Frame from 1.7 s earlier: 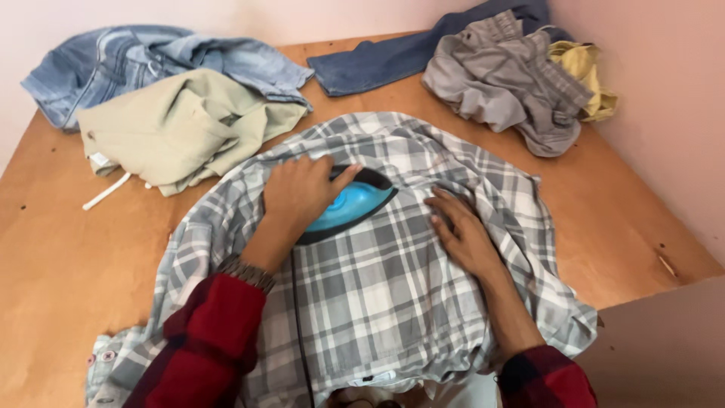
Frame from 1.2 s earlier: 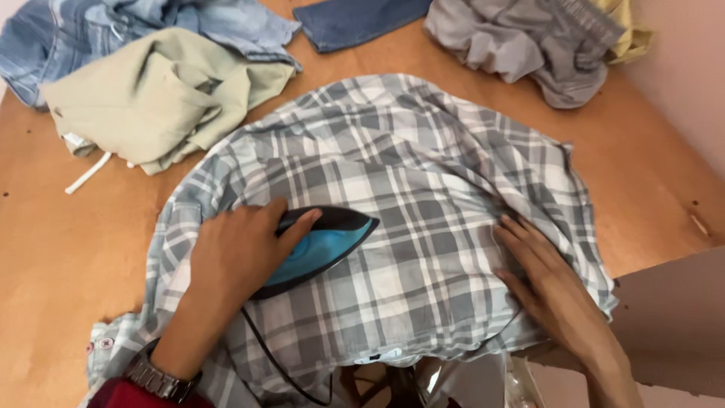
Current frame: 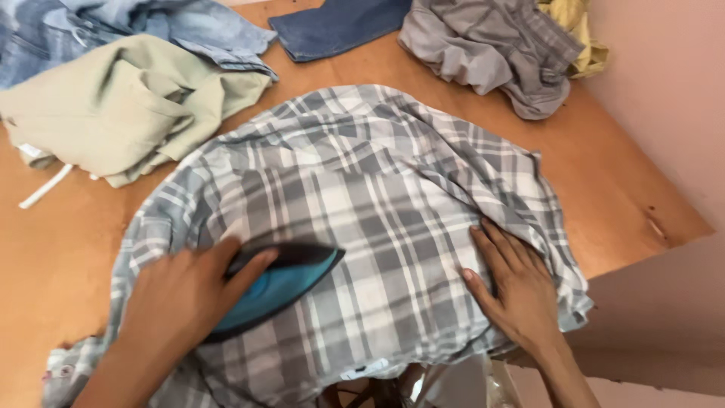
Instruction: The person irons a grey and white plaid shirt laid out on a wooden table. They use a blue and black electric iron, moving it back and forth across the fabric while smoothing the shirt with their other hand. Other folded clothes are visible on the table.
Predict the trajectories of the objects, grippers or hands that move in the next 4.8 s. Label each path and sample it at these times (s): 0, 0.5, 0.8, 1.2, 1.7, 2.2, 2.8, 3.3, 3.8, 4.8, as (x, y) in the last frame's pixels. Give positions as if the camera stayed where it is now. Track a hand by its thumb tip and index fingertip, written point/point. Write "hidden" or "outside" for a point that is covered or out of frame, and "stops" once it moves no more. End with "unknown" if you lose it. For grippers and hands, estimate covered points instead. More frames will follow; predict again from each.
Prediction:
blue and black electric iron: (262, 288) (317, 203) (349, 182) (269, 289) (382, 226) (303, 299) (404, 266) (292, 323) (334, 286) (276, 295)
left hand: (277, 255)/(236, 257) (341, 171)/(303, 178) (386, 145)/(343, 156) (294, 254)/(252, 260) (423, 194)/(378, 197) (331, 268)/(287, 270) (450, 243)/(398, 250) (321, 300)/(278, 294) (369, 262)/(322, 269) (289, 275)/(241, 289)
right hand: (467, 269)/(477, 229) (470, 266)/(475, 229) (476, 271)/(481, 236) (476, 281)/(483, 242) (481, 277)/(486, 246) (488, 281)/(492, 254) (508, 284)/(503, 251) (508, 305)/(518, 267) (427, 323)/(456, 258) (453, 327)/(483, 251)

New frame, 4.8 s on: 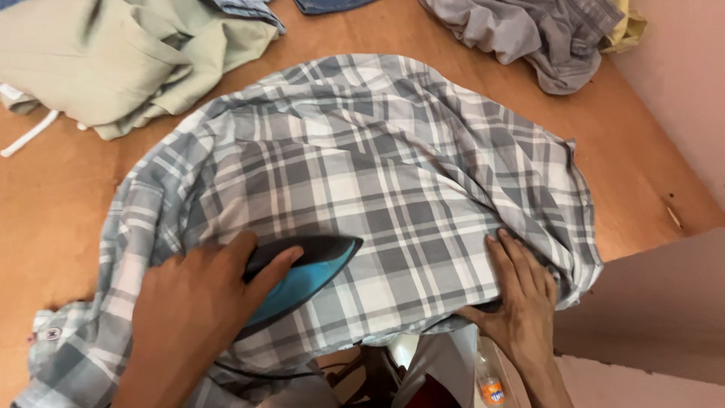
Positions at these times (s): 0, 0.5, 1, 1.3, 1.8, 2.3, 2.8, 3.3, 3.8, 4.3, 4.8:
blue and black electric iron: (278, 280) (367, 249) (273, 280) (321, 221) (314, 243) (281, 244) (409, 139) (257, 286) (399, 190) (324, 254) (279, 274)
left hand: (293, 260)/(240, 272) (413, 222)/(359, 224) (284, 258)/(236, 261) (344, 203)/(296, 213) (345, 210)/(297, 216) (301, 215)/(255, 228) (459, 102)/(414, 104) (265, 263)/(236, 255) (442, 168)/(392, 167) (357, 233)/(310, 229) (301, 242)/(252, 245)
right hand: (455, 315)/(493, 240) (454, 320)/(504, 237) (458, 262)/(465, 226) (475, 244)/(476, 227) (482, 247)/(481, 235) (477, 239)/(479, 232) (482, 241)/(486, 227) (472, 247)/(480, 223) (484, 239)/(486, 222) (489, 246)/(490, 233) (489, 249)/(492, 238)

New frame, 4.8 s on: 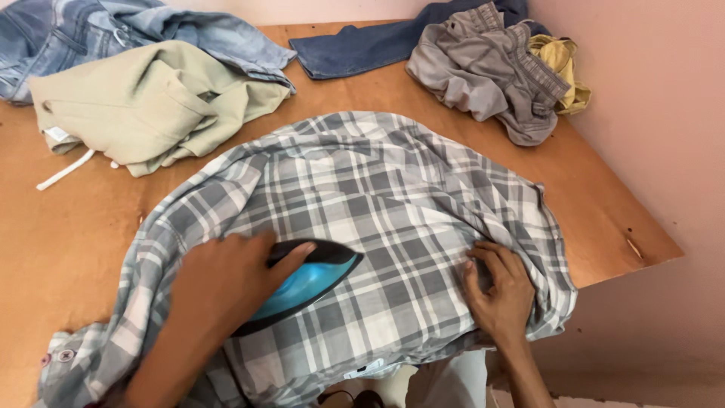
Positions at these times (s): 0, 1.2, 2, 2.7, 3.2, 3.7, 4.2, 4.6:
blue and black electric iron: (289, 283) (359, 246) (271, 340) (398, 278) (277, 300) (448, 224) (270, 267) (317, 223)
left hand: (309, 254)/(265, 259) (386, 227)/(347, 230) (279, 319)/(236, 331) (441, 265)/(388, 260) (290, 267)/(241, 286) (498, 204)/(455, 200) (292, 231)/(248, 242) (342, 194)/(299, 204)
right hand: (471, 263)/(473, 254) (482, 266)/(478, 258) (485, 261)/(485, 257) (505, 253)/(497, 253) (487, 248)/(487, 244) (512, 245)/(509, 234) (495, 252)/(496, 247) (485, 247)/(487, 242)

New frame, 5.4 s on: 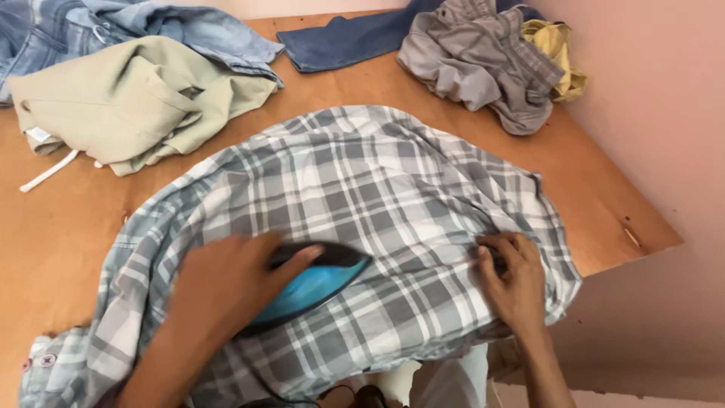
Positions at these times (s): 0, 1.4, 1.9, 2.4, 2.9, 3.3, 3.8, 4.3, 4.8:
blue and black electric iron: (292, 283) (224, 248) (319, 202) (407, 171) (262, 250) (306, 227) (403, 186) (263, 273) (322, 201)
left hand: (313, 253)/(272, 254) (264, 213)/(229, 220) (351, 185)/(306, 182) (453, 137)/(415, 137) (301, 202)/(249, 217) (343, 172)/(298, 183) (450, 146)/(412, 151) (294, 216)/(252, 252) (350, 150)/(306, 169)
right hand: (480, 249)/(480, 238) (478, 209)/(489, 213) (453, 192)/(462, 196) (488, 164)/(492, 172) (485, 172)/(495, 175) (478, 170)/(487, 169) (479, 168)/(485, 171) (473, 170)/(481, 172) (451, 173)/(460, 177)

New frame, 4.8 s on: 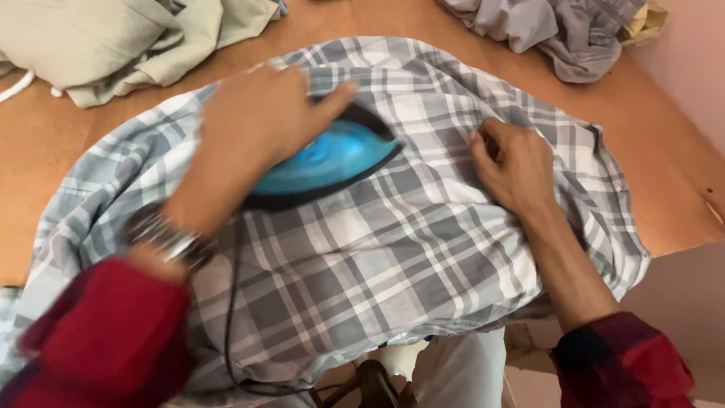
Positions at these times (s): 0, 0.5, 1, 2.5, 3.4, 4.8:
blue and black electric iron: (309, 158) (355, 134) (167, 263) (250, 197) (125, 295) (164, 315)
left hand: (348, 89)/(290, 114) (414, 71)/(361, 91) (195, 187)/(149, 219) (284, 137)/(222, 170) (171, 213)/(122, 242) (217, 249)/(135, 289)
right hand: (474, 135)/(483, 141) (487, 135)/(497, 140) (476, 145)/(484, 145) (494, 127)/(499, 122) (498, 141)/(510, 128) (485, 140)/(488, 129)

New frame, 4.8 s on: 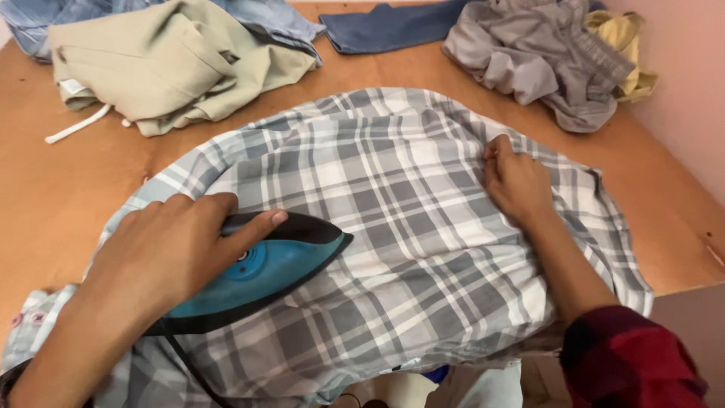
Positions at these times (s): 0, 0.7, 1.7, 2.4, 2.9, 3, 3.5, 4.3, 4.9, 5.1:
blue and black electric iron: (241, 270) (423, 159) (385, 171) (304, 180) (330, 183) (374, 177) (396, 204) (384, 164) (345, 222) (261, 258)
left hand: (285, 221)/(219, 251) (480, 115)/(434, 118) (437, 125)/(387, 135) (369, 161)/(311, 173) (371, 135)/(318, 153) (423, 130)/(375, 142) (452, 160)/(399, 156) (432, 122)/(380, 134) (392, 176)/(329, 189) (301, 208)/(236, 236)
right hand: (492, 163)/(494, 153) (496, 149)/(497, 144) (491, 141)/(495, 151) (517, 131)/(510, 150) (498, 146)/(505, 151) (503, 145)/(510, 151) (522, 143)/(533, 151) (496, 142)/(506, 150) (498, 146)/(509, 152) (492, 149)/(502, 157)

